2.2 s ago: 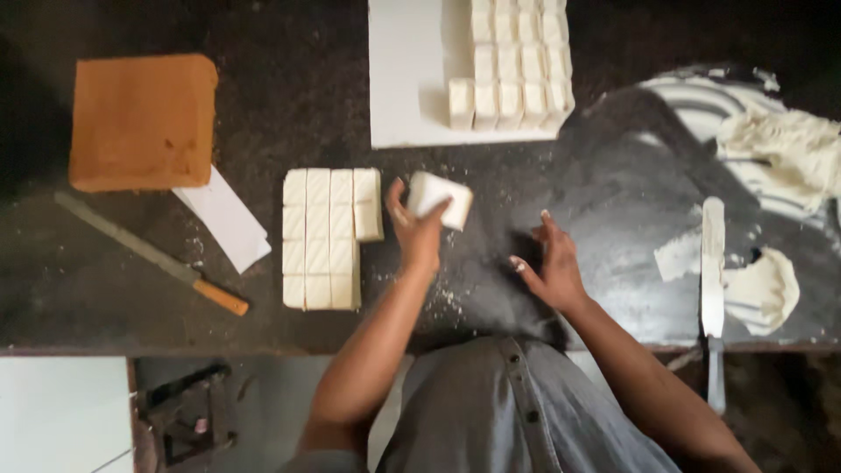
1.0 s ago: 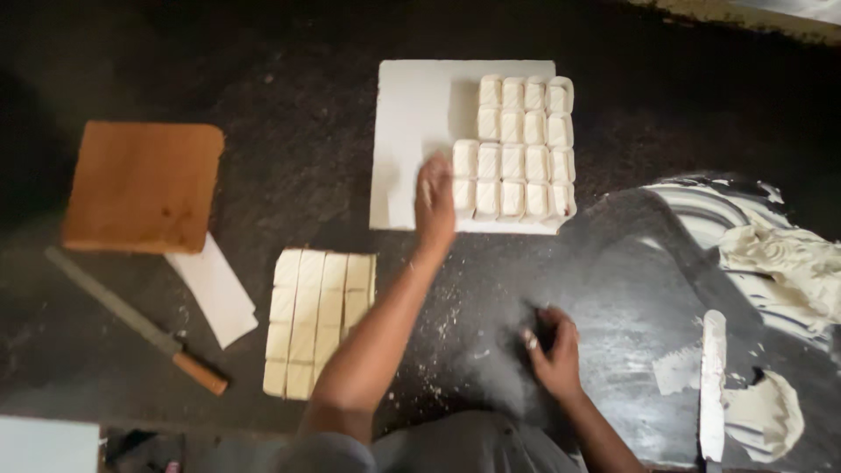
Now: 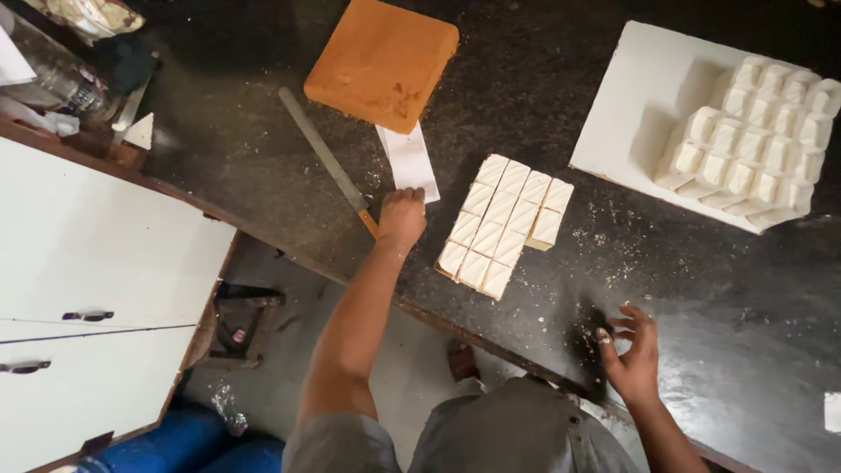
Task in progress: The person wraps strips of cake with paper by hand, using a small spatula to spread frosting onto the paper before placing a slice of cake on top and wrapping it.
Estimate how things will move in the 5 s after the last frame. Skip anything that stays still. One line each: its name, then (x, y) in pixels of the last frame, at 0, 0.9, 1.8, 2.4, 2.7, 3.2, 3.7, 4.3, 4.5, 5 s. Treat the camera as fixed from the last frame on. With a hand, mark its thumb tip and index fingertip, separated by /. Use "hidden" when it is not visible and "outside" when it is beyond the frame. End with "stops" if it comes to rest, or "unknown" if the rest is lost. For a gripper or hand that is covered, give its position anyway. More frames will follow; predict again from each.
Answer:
white paper strip: (409, 160) (412, 167) (663, 289) (747, 344) (743, 335) (712, 317) (734, 328) (766, 370) (759, 368) (763, 383)
metal frosting spatula: hidden hidden outside outside (727, 451) (723, 403) (775, 472) outside outside outside
left hand: (417, 210)/(418, 200) (421, 173)/(411, 185) (577, 269)/(605, 263) (644, 310)/(657, 297) (643, 301)/(650, 289) (619, 287)/(622, 276) (648, 301)/(648, 289) (665, 334)/(684, 296) (666, 341)/(674, 293) (665, 354)/(667, 311)
right hand: (601, 332)/(626, 306) (589, 338)/(612, 311) (782, 468)/(816, 458) outside outside (727, 441)/(739, 444) outside outside outside outside/(783, 462)

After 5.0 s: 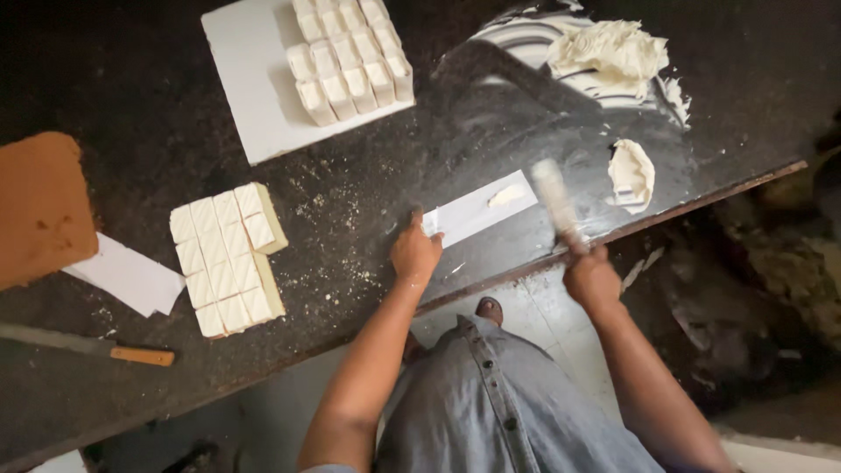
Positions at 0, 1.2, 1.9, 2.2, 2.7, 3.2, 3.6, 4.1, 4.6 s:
white paper strip: (481, 209) (469, 201) (473, 204) (472, 202) (461, 204) stops
metal frosting spatula: (570, 234) (440, 262) (522, 224) (566, 192) (581, 180) stops
frosted sponge cake slice: (265, 231) (265, 231) (265, 231) (265, 231) (265, 231) (264, 227) (322, 216) (532, 174) (525, 172)
left hand: (443, 238)/(420, 209) (422, 251)/(422, 239) (426, 245)/(419, 246) (422, 247)/(417, 247) (392, 269)/(385, 260) (315, 331)/(312, 319) (331, 298)/(333, 288) (424, 226)/(392, 196) (411, 220)/(402, 185)
right hand: (567, 260)/(563, 235) (455, 302)/(458, 271) (536, 255)/(530, 233) (577, 228)/(568, 204) (503, 183)/(500, 159) (299, 248)/(289, 188) (352, 223)/(373, 170) (538, 186)/(581, 148) (525, 187)/(552, 150)

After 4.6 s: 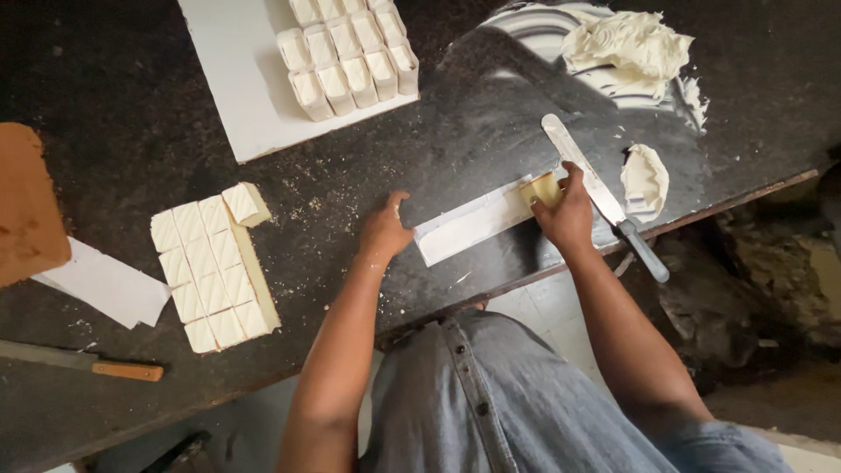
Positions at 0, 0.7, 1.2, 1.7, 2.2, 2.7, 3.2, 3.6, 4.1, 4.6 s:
white paper strip: (481, 219) (481, 219) (464, 227) (456, 231) (440, 238) (440, 241) (438, 241) (445, 238) (432, 243) (417, 263)
frosted sponge cake slice: (540, 192) (524, 194) (508, 206) (486, 213) (456, 230) (457, 231) (455, 229) (462, 226) (434, 241) (416, 263)
left hand: (413, 231)/(403, 194) (412, 230)/(404, 191) (413, 230)/(404, 191) (410, 230)/(403, 193) (409, 230)/(403, 193) (409, 232)/(404, 195) (410, 234)/(406, 196) (410, 235)/(405, 197) (405, 228)/(406, 196) (384, 249)/(363, 227)
right hand: (535, 202)/(566, 164) (523, 201)/(546, 194) (505, 217)/(532, 198) (501, 213)/(507, 205) (451, 244)/(482, 199) (453, 247)/(485, 198) (447, 236)/(478, 193) (457, 232)/(493, 202) (438, 259)/(462, 215) (429, 282)/(439, 244)

